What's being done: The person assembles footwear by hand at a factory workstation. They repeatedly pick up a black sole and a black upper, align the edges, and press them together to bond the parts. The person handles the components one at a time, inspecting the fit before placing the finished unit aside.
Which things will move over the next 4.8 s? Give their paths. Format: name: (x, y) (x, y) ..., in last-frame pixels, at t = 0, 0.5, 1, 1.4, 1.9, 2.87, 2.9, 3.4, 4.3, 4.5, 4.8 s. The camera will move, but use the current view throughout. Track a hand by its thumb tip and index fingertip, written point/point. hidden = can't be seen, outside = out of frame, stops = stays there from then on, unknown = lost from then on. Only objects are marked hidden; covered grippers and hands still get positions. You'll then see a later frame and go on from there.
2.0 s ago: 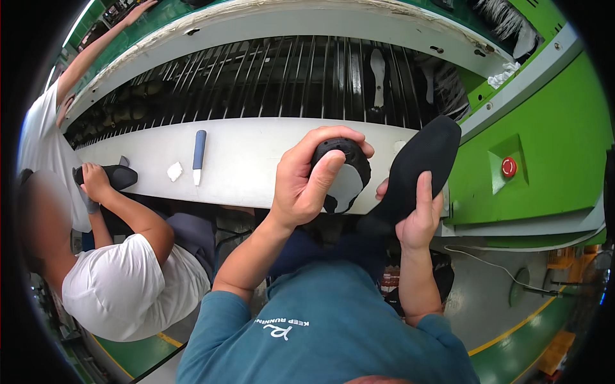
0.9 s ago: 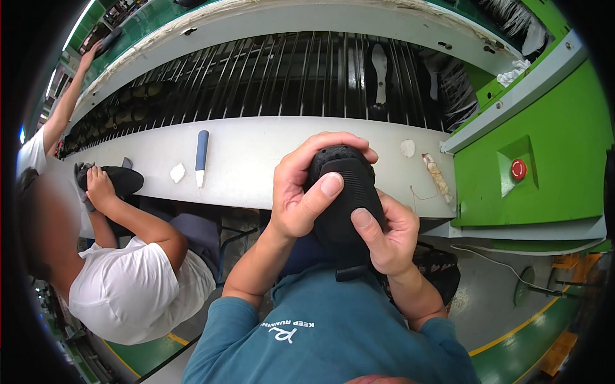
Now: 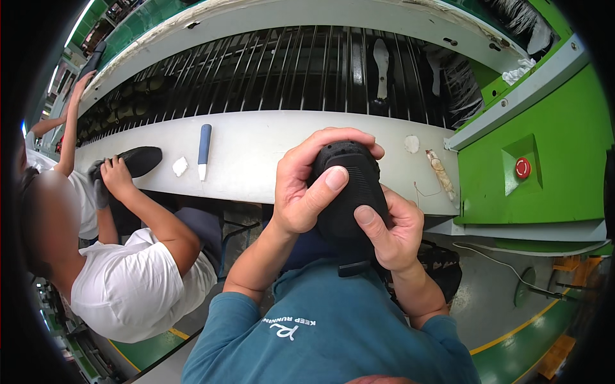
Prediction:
black perforated shoe upper on olive last: (343, 157) (345, 160) (344, 166) (344, 168) (338, 156) (345, 151) (345, 151) (352, 149) (369, 153) (377, 153) (378, 151)
black shoe sole: (350, 204) (352, 207) (352, 213) (356, 216) (357, 202) (372, 142) (372, 142) (378, 138) (397, 147) stops
left hand: (343, 175)/(364, 136) (344, 173)/(365, 139) (350, 176)/(362, 146) (359, 178)/(365, 151) (354, 152)/(370, 128) (322, 76)/(367, 95) (323, 76)/(367, 95) (335, 70)/(372, 94) (363, 95)/(388, 95) (369, 103)/(393, 101) (371, 103)/(391, 99)
right hand: (355, 210)/(355, 210) (354, 210)/(356, 213) (351, 213)/(356, 218) (352, 213)/(358, 219) (364, 189)/(366, 197) (359, 97)/(369, 111) (360, 96)/(369, 111) (363, 87)/(377, 107) (392, 95)/(399, 116) (395, 102)/(404, 119) (395, 106)/(401, 118)

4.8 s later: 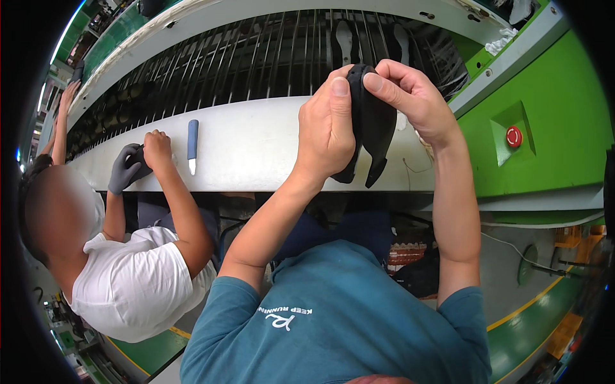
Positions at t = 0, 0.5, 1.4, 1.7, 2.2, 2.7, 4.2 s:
black perforated shoe upper on olive last: (353, 130) (322, 136) (336, 139) (322, 143) (288, 166) (288, 166) (352, 199)
black shoe sole: (377, 125) (345, 117) (344, 118) (334, 142) (290, 188) (289, 186) (357, 221)
left hand: (339, 80)/(364, 76) (295, 78)/(322, 74) (315, 94)/(318, 81) (311, 136)/(321, 103) (261, 179)/(280, 152) (270, 180)/(274, 154) (369, 234)/(374, 180)
right hand: (366, 81)/(375, 94) (337, 118)/(342, 92) (329, 126)/(342, 101) (321, 167)/(342, 136) (302, 183)/(321, 172) (296, 182)/(317, 171) (360, 238)/(336, 163)

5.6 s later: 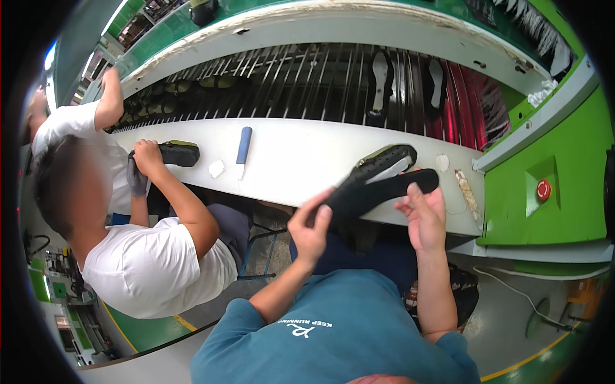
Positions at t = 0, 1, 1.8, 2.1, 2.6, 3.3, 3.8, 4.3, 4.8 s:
black perforated shoe upper on olive last: (370, 171) (371, 161) (345, 145) (346, 150) (349, 160) (345, 167) (340, 164) (338, 175) (341, 177)
black shoe sole: (377, 194) (407, 200) (364, 153) (353, 148) (352, 152) (348, 158) (347, 163) (347, 188) (348, 191)
left hand: (324, 207)/(326, 193) (397, 159)/(380, 116) (314, 108)/(342, 95) unknown
right hand: (410, 187)/(416, 171) (403, 183)/(413, 193) (345, 160)/(376, 126) (335, 150)/(364, 119) (327, 147)/(359, 116) (326, 153)/(349, 121) (329, 163)/(353, 126) (343, 165)/(346, 139) (350, 167)/(354, 145)

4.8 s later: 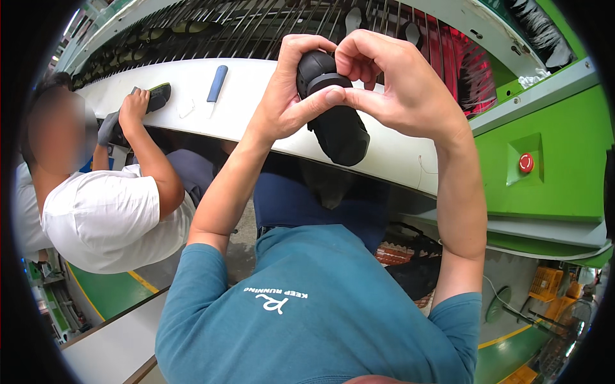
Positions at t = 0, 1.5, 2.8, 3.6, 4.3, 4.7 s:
black perforated shoe upper on olive last: (330, 106) (291, 101) (301, 134) (315, 130) (333, 119) (338, 117)
black shoe sole: (336, 119) (308, 117) (303, 155) (317, 151) (341, 123) (339, 136)
left hand: (343, 96)/(329, 46) (301, 89)/(284, 67) (291, 152)/(278, 130) (313, 148)/(277, 118) (347, 166)/(308, 120) (328, 156)/(320, 126)
right hand: (342, 94)/(349, 70) (334, 135)/(358, 108) (301, 155)/(310, 147) (337, 153)/(348, 144) (349, 135)/(370, 123) (349, 139)/(362, 100)

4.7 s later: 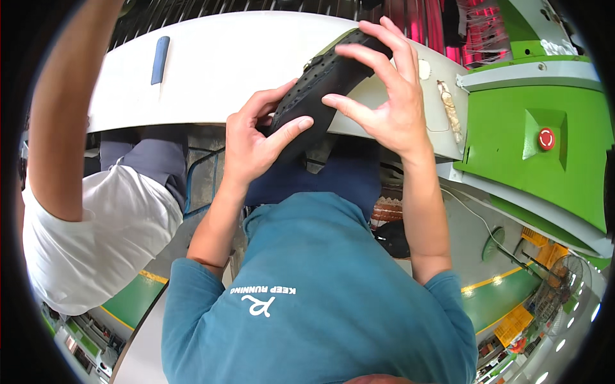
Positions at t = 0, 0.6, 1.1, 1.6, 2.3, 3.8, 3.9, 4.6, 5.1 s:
black perforated shoe upper on olive last: (317, 77) (325, 86) (337, 86) (336, 78) (275, 65) hidden hidden hidden hidden
black shoe sole: (322, 101) (334, 111) (340, 110) (335, 102) (297, 77) hidden hidden hidden hidden
black shoe upper with grey underside: outside outside outside outside outside outside outside (367, 35) (386, 24)
left hand: (308, 121)/(293, 84) (320, 121)/(313, 94) (320, 122)/(315, 95) (300, 116)/(300, 90) (282, 145)/(262, 93) outside outside (349, 71)/(365, 50) unknown
right hand: (333, 98)/(349, 49) (347, 102)/(363, 82) (360, 97)/(377, 77) (357, 88)/(368, 47) (354, 75)/outside unknown

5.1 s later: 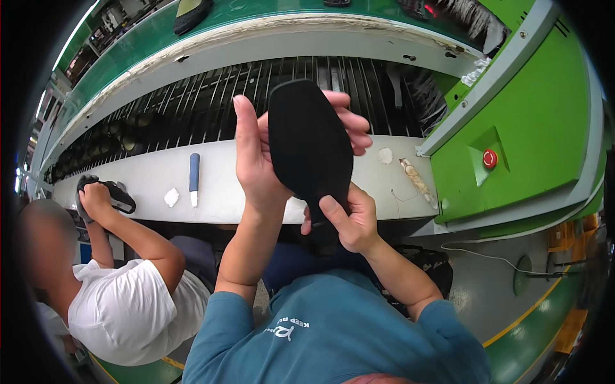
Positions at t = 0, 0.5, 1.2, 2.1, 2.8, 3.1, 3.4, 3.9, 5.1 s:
black shoe upper with grey underside: (329, 143) (333, 134) (330, 157) (323, 148) (308, 171) (308, 170) (307, 167) (324, 170) (314, 155)
black shoe sole: (311, 158) (305, 173) hidden hidden hidden hidden hidden hidden hidden
black shoe sole: (336, 3) (336, 3) outside (397, 4) (367, 178) (364, 181) (361, 184) (366, 184) (328, 194)
left hand: (227, 104)/(339, 98) (258, 120)/(304, 125) (337, 164)/(325, 128) (324, 164)/(300, 123) (313, 159)/(307, 124) (308, 148)/(309, 126) (305, 137)/(308, 123) (312, 140)/(331, 128) (247, 143)/(333, 131)
right hand: (322, 201)/(308, 191) (318, 205)/(305, 192) (323, 1)/outside (394, 20)/(397, 28) (363, 177)/(357, 182) (360, 180)/(356, 185) (355, 185)/(352, 188) (358, 184)/(354, 188) (338, 192)/(336, 199)

